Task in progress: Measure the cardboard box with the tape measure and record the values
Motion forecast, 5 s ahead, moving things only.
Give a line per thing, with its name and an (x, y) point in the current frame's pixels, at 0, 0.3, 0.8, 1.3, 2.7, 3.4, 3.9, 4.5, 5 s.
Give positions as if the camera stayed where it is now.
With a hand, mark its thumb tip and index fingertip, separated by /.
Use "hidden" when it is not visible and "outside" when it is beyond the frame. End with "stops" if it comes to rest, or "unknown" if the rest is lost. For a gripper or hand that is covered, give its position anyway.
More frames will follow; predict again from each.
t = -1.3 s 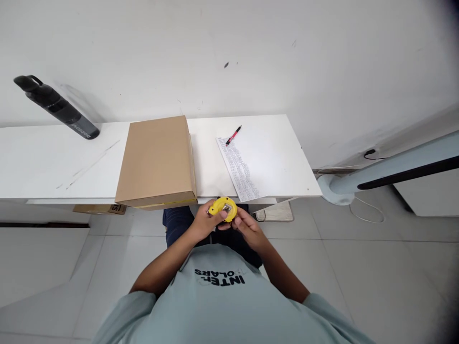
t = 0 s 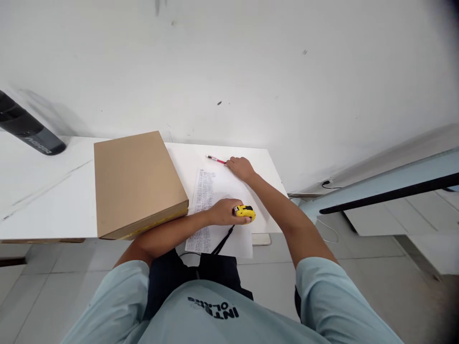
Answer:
yellow tape measure: (245, 212) (246, 214) (248, 214) (248, 216) (249, 216) (249, 215) (249, 216) (247, 218) (231, 298)
red and black pen: (219, 161) (237, 154) (234, 171) (232, 172) (234, 172) (234, 171) (235, 171) (233, 174) (207, 183)
left hand: (252, 220)/(238, 214) (254, 223)/(242, 216) (254, 224)/(243, 218) (255, 224)/(244, 218) (255, 224)/(244, 219) (255, 225)/(244, 219) (255, 225)/(244, 219) (252, 227)/(243, 220) (231, 312)/(243, 287)
right hand: (227, 163)/(228, 164) (229, 160)/(230, 161) (221, 163)/(222, 174) (219, 169)/(225, 177) (220, 170)/(226, 177) (221, 169)/(225, 177) (221, 169)/(226, 176) (221, 165)/(218, 171) (209, 180)/(201, 173)

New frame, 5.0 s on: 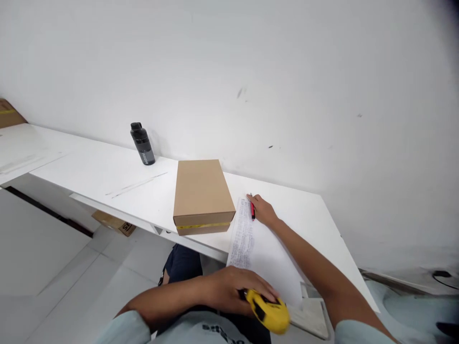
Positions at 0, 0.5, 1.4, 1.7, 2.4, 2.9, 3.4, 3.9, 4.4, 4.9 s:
yellow tape measure: (268, 312) (186, 284) (170, 278) (193, 291) (202, 289) (269, 216) (246, 216) (246, 216) (257, 220) (237, 280)
left hand: (267, 322)/(283, 308) (186, 287)/(186, 275) (158, 289)/(170, 271) (187, 315)/(193, 279) (187, 283)/(184, 290) (146, 206)/(141, 217) (169, 210)/(163, 218) (170, 207)/(161, 221) (145, 206)/(140, 218) (219, 273)/(212, 295)
right hand: (255, 206)/(247, 197) (230, 252)/(222, 232) (224, 253)/(221, 223) (186, 328)/(195, 266) (196, 305)/(196, 271) (267, 221)/(275, 202) (242, 223)/(248, 202) (243, 224)/(249, 203) (255, 228)/(262, 207) (238, 291)/(240, 265)

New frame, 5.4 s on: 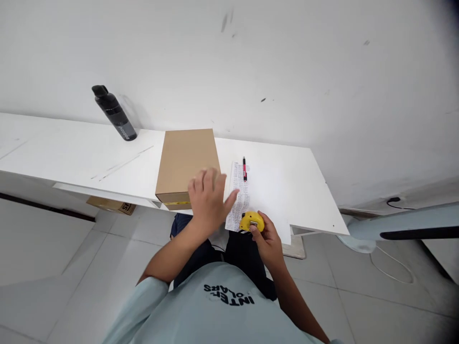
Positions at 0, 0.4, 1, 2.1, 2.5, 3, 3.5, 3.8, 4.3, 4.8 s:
yellow tape measure: (252, 223) (258, 203) (269, 186) (265, 186) (262, 184) (269, 187) (267, 187) (268, 187) (269, 188) (249, 232)
cardboard box with yellow tape: (188, 168) (199, 164) (201, 176) stops
left hand: (233, 192)/(224, 181) (217, 192)/(221, 177) (165, 199)/(171, 190) (138, 191)/(143, 184) (150, 199)/(152, 187) (155, 198)/(155, 186) (153, 196)/(153, 188) (152, 193)/(152, 187) (151, 196)/(153, 188) (238, 252)/(236, 243)
right hand: (251, 225)/(255, 212) (257, 202)/(260, 197) (268, 188)/(276, 179) (264, 195)/(273, 175) (262, 193)/(268, 173) (269, 196)/(274, 176) (267, 196)/(272, 175) (267, 196)/(272, 176) (269, 196)/(273, 176) (254, 240)/(251, 214)

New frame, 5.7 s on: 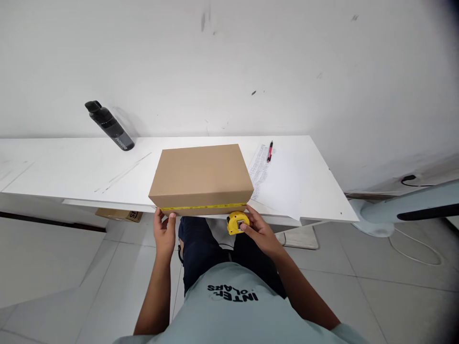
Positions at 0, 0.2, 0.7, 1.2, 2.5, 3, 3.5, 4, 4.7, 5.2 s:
yellow tape measure: (238, 224) (257, 229) (260, 253) (239, 251) (273, 178) (259, 177) (261, 177) (265, 238) (271, 195) (246, 152)
cardboard box with yellow tape: (202, 179) (204, 185) (201, 195) (208, 181) (187, 141) stops
paper sheet with handwriting: (276, 182) (276, 182) (276, 182) (276, 182) (276, 182) (276, 182) (276, 182) (276, 182) (276, 182) (264, 194)
left hand: (173, 213)/(163, 204) (163, 220)/(155, 208) unknown
right hand: (242, 224)/(242, 203) (262, 230)/(253, 203) (269, 253)/(246, 219) (246, 252)/(231, 230) (280, 182)/(284, 164) (269, 181)/(270, 164) (269, 182)/(270, 164) (279, 246)/(275, 223) (333, 168)/(303, 167) (269, 145)/(267, 146)

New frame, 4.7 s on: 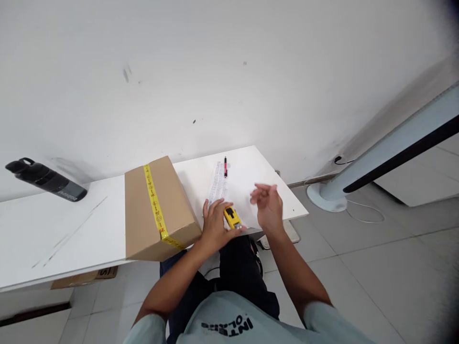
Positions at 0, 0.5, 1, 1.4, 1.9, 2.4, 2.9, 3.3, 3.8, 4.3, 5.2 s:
yellow tape measure: (232, 218) (205, 178) (194, 173) (196, 173) (197, 173) stops
red and black pen: (225, 167) (225, 167) (225, 167) (200, 202) (211, 185) (215, 167) (218, 188) stops
paper sheet with handwriting: (237, 193) (232, 216) (237, 227) stops
left hand: (244, 228)/(232, 206) (213, 180)/(205, 171) (199, 169)/(195, 173) (197, 168)/(197, 172) (200, 169)/(197, 173) (204, 170)/(198, 172) stops
right hand: (270, 183)/(250, 185) (223, 167)/(222, 167) (204, 192)/(210, 180) (204, 202)/(203, 186) (212, 184)/(213, 183) (215, 176)/(215, 175) (206, 186)/(215, 194) (208, 189)/(217, 195) stops

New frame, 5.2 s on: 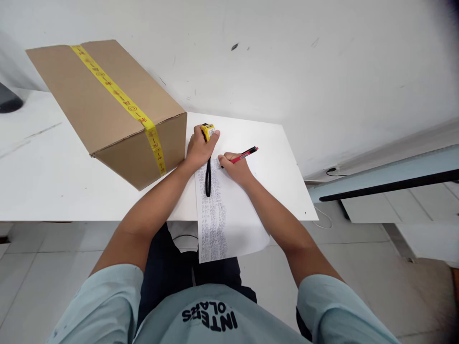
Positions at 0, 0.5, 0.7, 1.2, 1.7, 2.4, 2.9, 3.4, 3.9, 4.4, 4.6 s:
yellow tape measure: (208, 131) (208, 131) (208, 130) (207, 132) (207, 132) (155, 302) (138, 298) (149, 180) (177, 82) (174, 87) (174, 96)
red and black pen: (240, 157) (240, 156) (240, 156) (243, 159) (219, 156) (208, 150) (206, 163) stops
left hand: (216, 130)/(207, 130) (217, 131)/(207, 130) (217, 131)/(207, 130) (216, 131)/(205, 130) (218, 139)/(205, 125) (176, 308)/(149, 305) (150, 288)/(112, 301) outside (40, 160)/(64, 157) (106, 174)/(93, 142) (102, 176)/(78, 150)
right hand: (216, 155)/(227, 166) (219, 155)/(229, 166) (219, 155)/(231, 165) (223, 148)/(221, 157) (232, 153)/(226, 143) (215, 152)/(209, 144) outside/(128, 293) (128, 218)/(155, 159) (176, 92)/(180, 68) (174, 100)/(179, 74) (172, 108)/(177, 82)

